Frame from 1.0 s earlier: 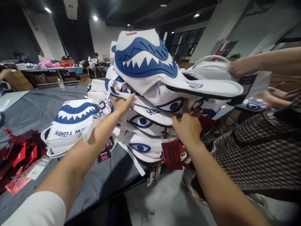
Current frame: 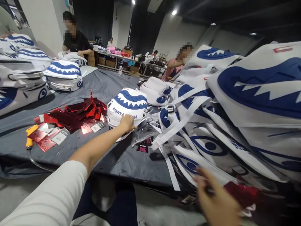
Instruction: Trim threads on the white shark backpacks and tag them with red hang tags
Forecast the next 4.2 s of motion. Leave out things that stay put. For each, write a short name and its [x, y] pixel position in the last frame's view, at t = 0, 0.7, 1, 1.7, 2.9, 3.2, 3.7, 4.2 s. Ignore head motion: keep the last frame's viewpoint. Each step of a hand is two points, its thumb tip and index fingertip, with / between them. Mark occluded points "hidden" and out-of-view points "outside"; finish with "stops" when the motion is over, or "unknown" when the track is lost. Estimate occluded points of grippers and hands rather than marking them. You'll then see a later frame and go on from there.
white shark backpack: [128, 109] [96, 139] [92, 170] [86, 164] [87, 174] [86, 171] [84, 166] [78, 171]
green thread trimming pen: [204, 163] [134, 150] [131, 159] [128, 197] [128, 178] [122, 185] [119, 183] [116, 183]
left hand: [135, 126]/[133, 120] [40, 114]/[68, 114] unknown

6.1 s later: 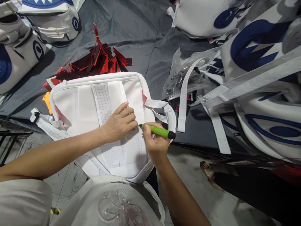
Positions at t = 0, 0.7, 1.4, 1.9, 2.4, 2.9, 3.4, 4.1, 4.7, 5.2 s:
white shark backpack: [103, 124] [111, 178] [135, 164] [141, 154] [136, 153] [137, 156] [141, 155] [132, 153] [131, 153] [134, 156]
green thread trimming pen: [158, 131] hidden [147, 171] [151, 143] [145, 113] [144, 120] [144, 119] [135, 134] [134, 135] [136, 137]
left hand: [136, 124]/[132, 125] [138, 176]/[125, 162] [129, 129]/[146, 102] [129, 125]/[141, 98] [129, 120]/[139, 97] [124, 121]/[132, 98] [124, 121]/[133, 98] [124, 121]/[131, 99] [125, 121]/[131, 99] [122, 125]/[130, 99]

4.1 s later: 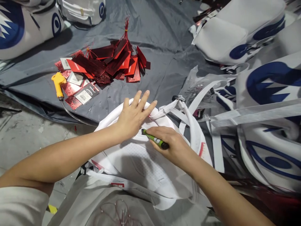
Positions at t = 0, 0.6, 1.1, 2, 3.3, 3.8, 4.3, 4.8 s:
white shark backpack: [146, 157] [144, 157] [147, 160] [152, 166] [148, 161] [152, 160] [148, 160] [144, 162]
green thread trimming pen: [155, 139] [153, 139] [153, 141] [136, 142] [134, 105] [151, 131] [136, 135] [130, 136]
left hand: [140, 123]/[156, 102] [141, 123]/[156, 102] [137, 126]/[155, 102] [119, 128]/[132, 96] [116, 121]/[130, 93] stops
right hand: [153, 140]/[146, 135] [151, 140]/[145, 137] [151, 141]/[145, 137] [133, 143]/[129, 134] [130, 121]/[127, 104] [139, 129]/[136, 117] [129, 133]/[127, 128] [126, 133]/[125, 129]

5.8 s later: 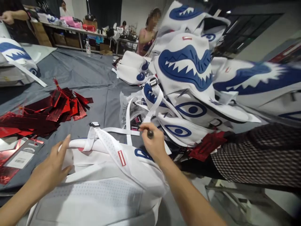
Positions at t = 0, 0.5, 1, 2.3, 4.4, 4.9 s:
white shark backpack: [101, 182] [103, 179] [105, 175] [104, 166] hidden [206, 79]
green thread trimming pen: [150, 133] [153, 135] [156, 138] [85, 169] hidden hidden

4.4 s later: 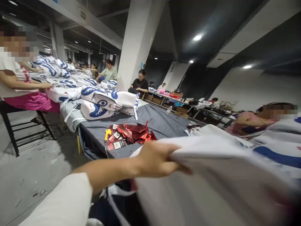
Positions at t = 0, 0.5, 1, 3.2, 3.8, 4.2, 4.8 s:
white shark backpack: [212, 182] [292, 185] outside hidden hidden hidden hidden
green thread trimming pen: hidden hidden outside hidden hidden hidden [174, 141]
large bunch of red hang tags: [135, 133] [135, 133] [135, 133] [135, 133] [138, 133] [139, 135] [142, 131]
clear plastic bag of labels: [198, 184] [198, 184] [198, 184] [183, 155] [180, 160] stops
left hand: [189, 169]/[187, 157] [163, 187]/[162, 183] [119, 203]/[121, 201] [172, 149]/[172, 144] [112, 125]/[111, 124] [106, 129]/[106, 128] [134, 128]/[136, 127]

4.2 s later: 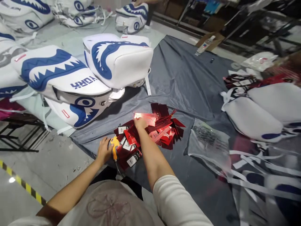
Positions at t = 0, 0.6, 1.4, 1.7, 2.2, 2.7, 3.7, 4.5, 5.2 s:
large bunch of red hang tags: [158, 127] [163, 126] [164, 127] [164, 129] [162, 129] [161, 127] [198, 135] [194, 139] [194, 139]
small stack of red hang tags: [130, 156] [130, 156] [130, 156] [130, 156] [130, 156] [130, 156] [130, 156] [135, 142] [127, 138]
yellow gun-shaped tool: [114, 146] [117, 142] [117, 142] [117, 142] [117, 142] [117, 142] [120, 151] [117, 143] [117, 143]
left hand: [111, 143]/[110, 138] [153, 131]/[155, 126] [161, 128]/[161, 132] [160, 129]/[161, 133] [158, 129]/[159, 133] [162, 122]/[162, 123] [135, 130]/[134, 130] [139, 130]/[139, 125] [152, 133]/[147, 129]
right hand: [134, 118]/[136, 119] [156, 123]/[154, 123] [173, 124]/[166, 122] [164, 126]/[159, 125] [161, 128]/[156, 129] [171, 118]/[168, 118] [190, 145]/[185, 142] [145, 146]/[150, 143] [147, 146]/[150, 140]

